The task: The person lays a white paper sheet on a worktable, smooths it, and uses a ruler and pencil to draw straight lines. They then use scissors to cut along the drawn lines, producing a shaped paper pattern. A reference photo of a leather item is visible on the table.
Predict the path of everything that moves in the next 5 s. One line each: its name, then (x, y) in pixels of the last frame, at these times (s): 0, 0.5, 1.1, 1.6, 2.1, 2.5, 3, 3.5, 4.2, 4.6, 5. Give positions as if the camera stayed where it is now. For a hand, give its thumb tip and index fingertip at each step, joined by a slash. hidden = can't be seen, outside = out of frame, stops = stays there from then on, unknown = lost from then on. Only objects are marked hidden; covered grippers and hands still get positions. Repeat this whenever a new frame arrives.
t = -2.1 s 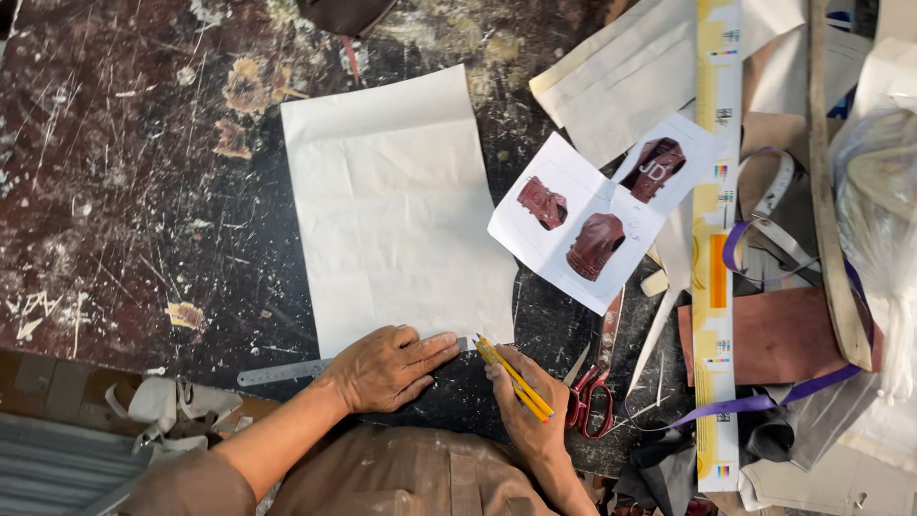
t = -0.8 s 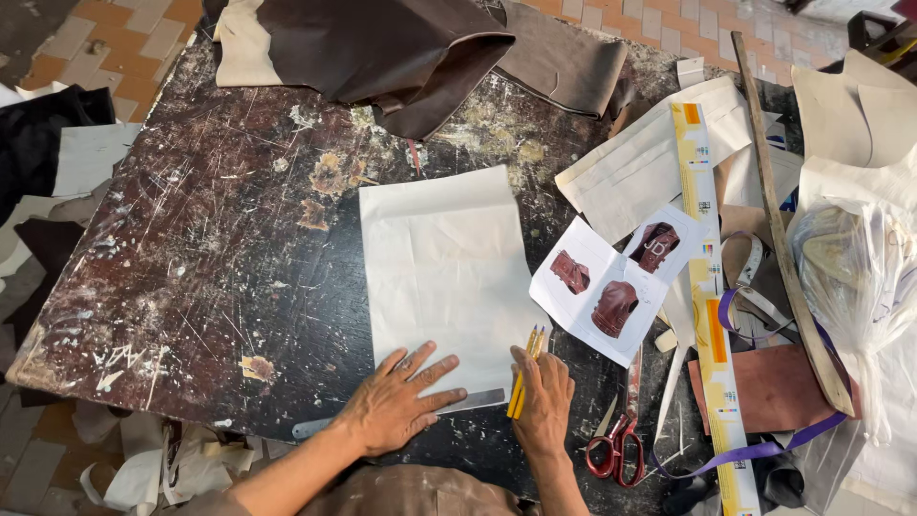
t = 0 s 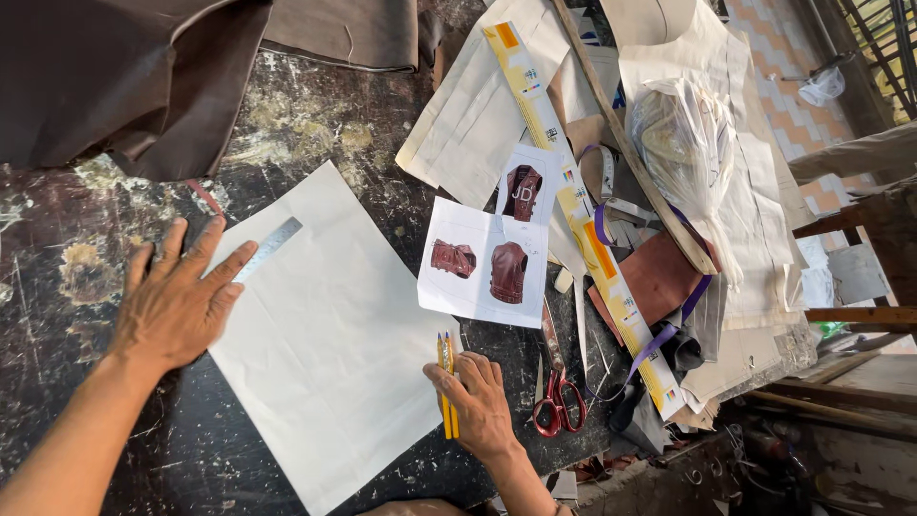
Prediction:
steel ruler: (201, 305) (175, 294) (182, 294) (181, 283) (178, 262) (180, 261) (184, 260) (177, 260) stops
bunch of yellow pencils: (449, 387) (454, 386) (460, 384) (462, 371) (463, 359) (462, 359) (462, 373) (460, 359) (465, 351) (449, 328) (350, 211)
left hand: (241, 286)/(258, 243) (233, 288)/(219, 240) (299, 322)/(246, 273) (242, 316)/(218, 277) (161, 287)/(150, 270) (162, 285)/(157, 268) (155, 275)/(156, 280) (296, 285)/(258, 240) (328, 276)/(273, 232) (342, 272)/(281, 225) (350, 273)/(284, 219)
right hand: (444, 390)/(428, 365) (444, 391)/(433, 365) (456, 386)/(443, 362) (446, 374)/(441, 354) (443, 359)/(439, 347) (444, 361)/(437, 346) (446, 369)/(440, 352) (443, 362)/(435, 346) (446, 357)/(440, 343) (430, 308)/(421, 291) (330, 202)/(329, 195)

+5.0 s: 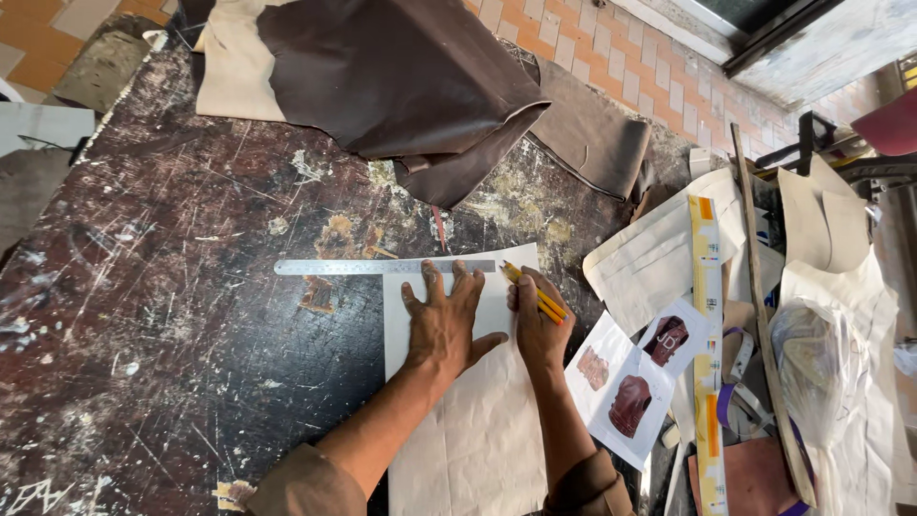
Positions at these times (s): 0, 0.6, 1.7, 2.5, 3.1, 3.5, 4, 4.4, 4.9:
steel ruler: (385, 267) (380, 269) (295, 252) (280, 273) stops
long yellow and white cardboard straightedge: (708, 373) (708, 373) (850, 479) (857, 465) (497, 445) (500, 437) (502, 442) (508, 448) (524, 470)
bunch of yellow pencils: (534, 292) (536, 298) (905, 505) outside outside outside outside outside outside
left hand: (504, 340)/(474, 270) (497, 335)/(472, 272) (287, 306)/(269, 285) (467, 384)/(471, 323) (453, 356)/(450, 308) (470, 345)/(469, 286) (468, 352)/(464, 291) (463, 349)/(464, 289) (465, 359)/(462, 294)
right hand: (526, 279)/(521, 270) (528, 287)/(524, 284) (866, 470)/(872, 485) (803, 512)/(816, 490) outside outside outside outside outside

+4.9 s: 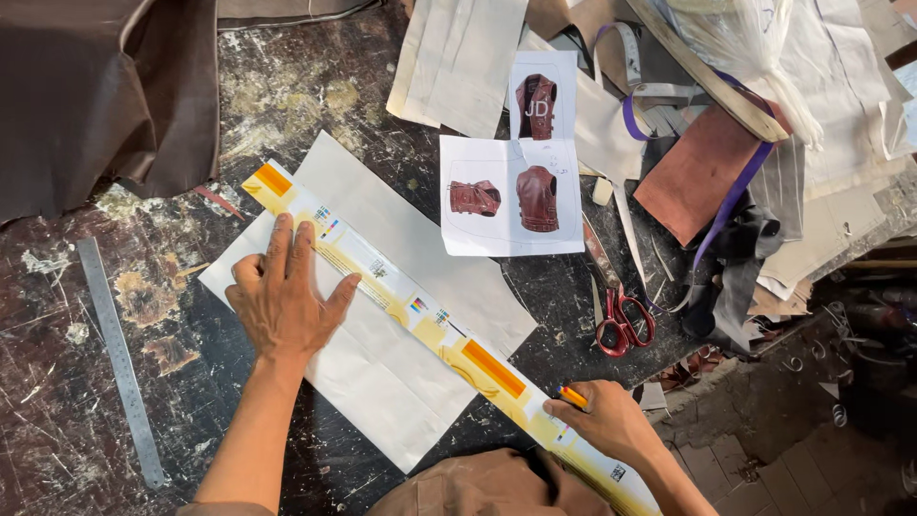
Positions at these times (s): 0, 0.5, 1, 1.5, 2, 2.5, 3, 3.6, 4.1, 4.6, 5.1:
long yellow and white cardboard straightedge: (447, 337) (450, 339) (440, 334) (247, 211) (426, 317) (426, 314) (418, 314) (431, 313) (446, 324) (443, 327) (603, 114)
bunch of yellow pencils: (575, 398) (576, 395) (579, 391) (571, 374) (562, 357) (406, 188) (344, 173) (486, 308) (552, 363) (571, 403) (701, 240)
left hand: (360, 281)/(307, 230) (359, 283)/(305, 232) (360, 276)/(304, 218) (288, 219)/(267, 199) (403, 286)/(318, 208) (401, 291)/(315, 208) (402, 289)/(312, 206) (413, 292)/(360, 234) (469, 337)/(390, 251) (459, 322)/(389, 259) (398, 333)/(335, 316)

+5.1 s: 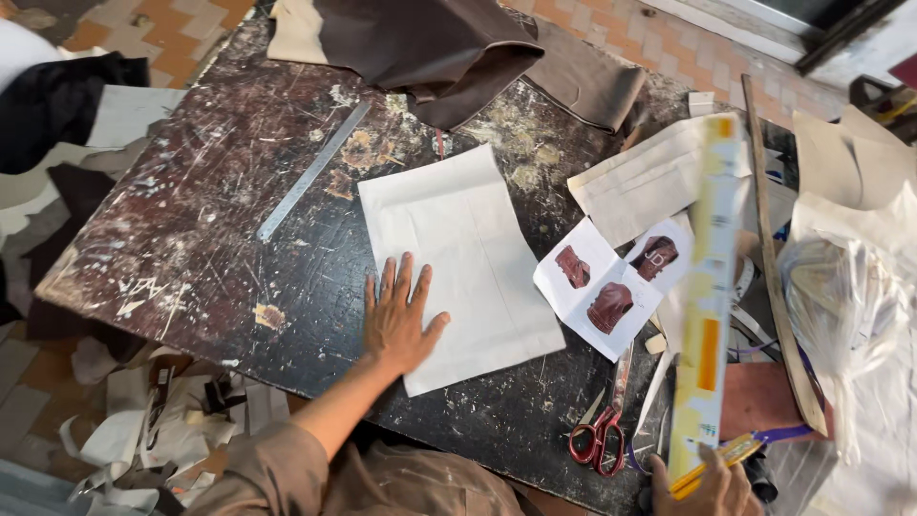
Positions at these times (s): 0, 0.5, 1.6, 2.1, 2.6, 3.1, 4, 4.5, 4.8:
white pattern paper sheet: (458, 269) (459, 267) (413, 301) (443, 274) stops
long yellow and white cardboard straightedge: (706, 301) (743, 317) (720, 337) stops
bunch of yellow pencils: (712, 466) (653, 425) stops
printed photo sheet of leather vests: (609, 284) (609, 284) (609, 284) (609, 284) (609, 284) (590, 274) (510, 322) stops
left hand: (447, 314)/(424, 266) (471, 289)/(482, 272) (404, 255)/(392, 218) (407, 267)/(373, 211) (381, 306)/(383, 270) (378, 308)/(380, 271) stops
right hand: (658, 460)/(708, 448) (616, 445)/(680, 417) (510, 430)/(540, 398) (470, 347)/(485, 310) (464, 357)/(492, 311) (505, 322)/(539, 286) (510, 382)/(552, 361) (527, 387)/(549, 376) (527, 387)/(549, 375)

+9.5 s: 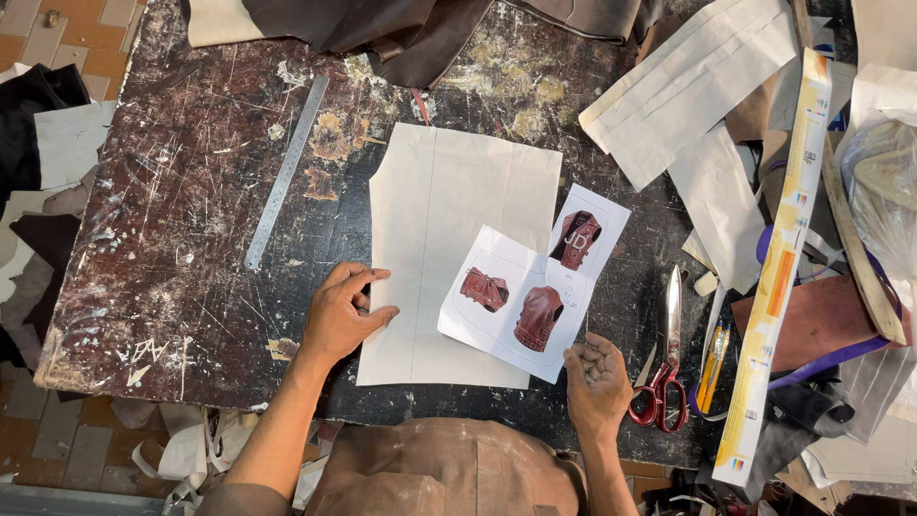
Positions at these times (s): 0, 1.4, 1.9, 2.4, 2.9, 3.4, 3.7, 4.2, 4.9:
white pattern paper sheet: (457, 254) (466, 251) (465, 250) (480, 254) (487, 247) (486, 251) (474, 250) (470, 251) (439, 288)
printed photo sheet of leather vests: (532, 290) (658, 233) stops
red-handled scissors: (666, 370) (664, 371) (677, 393) (580, 456) (556, 475) (553, 469) (592, 473) (623, 433) (626, 394)
left hand: (395, 313)/(389, 276) (413, 308)/(399, 279) (405, 303)/(400, 288) (432, 341)/(430, 324) (463, 351)/(459, 330) (443, 350)/(439, 316) (306, 250)/(326, 230) (492, 366)/(513, 336) (305, 241)/(325, 230)
right hand: (569, 353)/(590, 336) (639, 394)/(673, 384) (666, 413)/(657, 416) (572, 489)/(575, 506) (562, 505)/outside (550, 496)/(558, 512) (561, 481)/(570, 496) (595, 458)/(607, 476) (501, 397)/(508, 351)

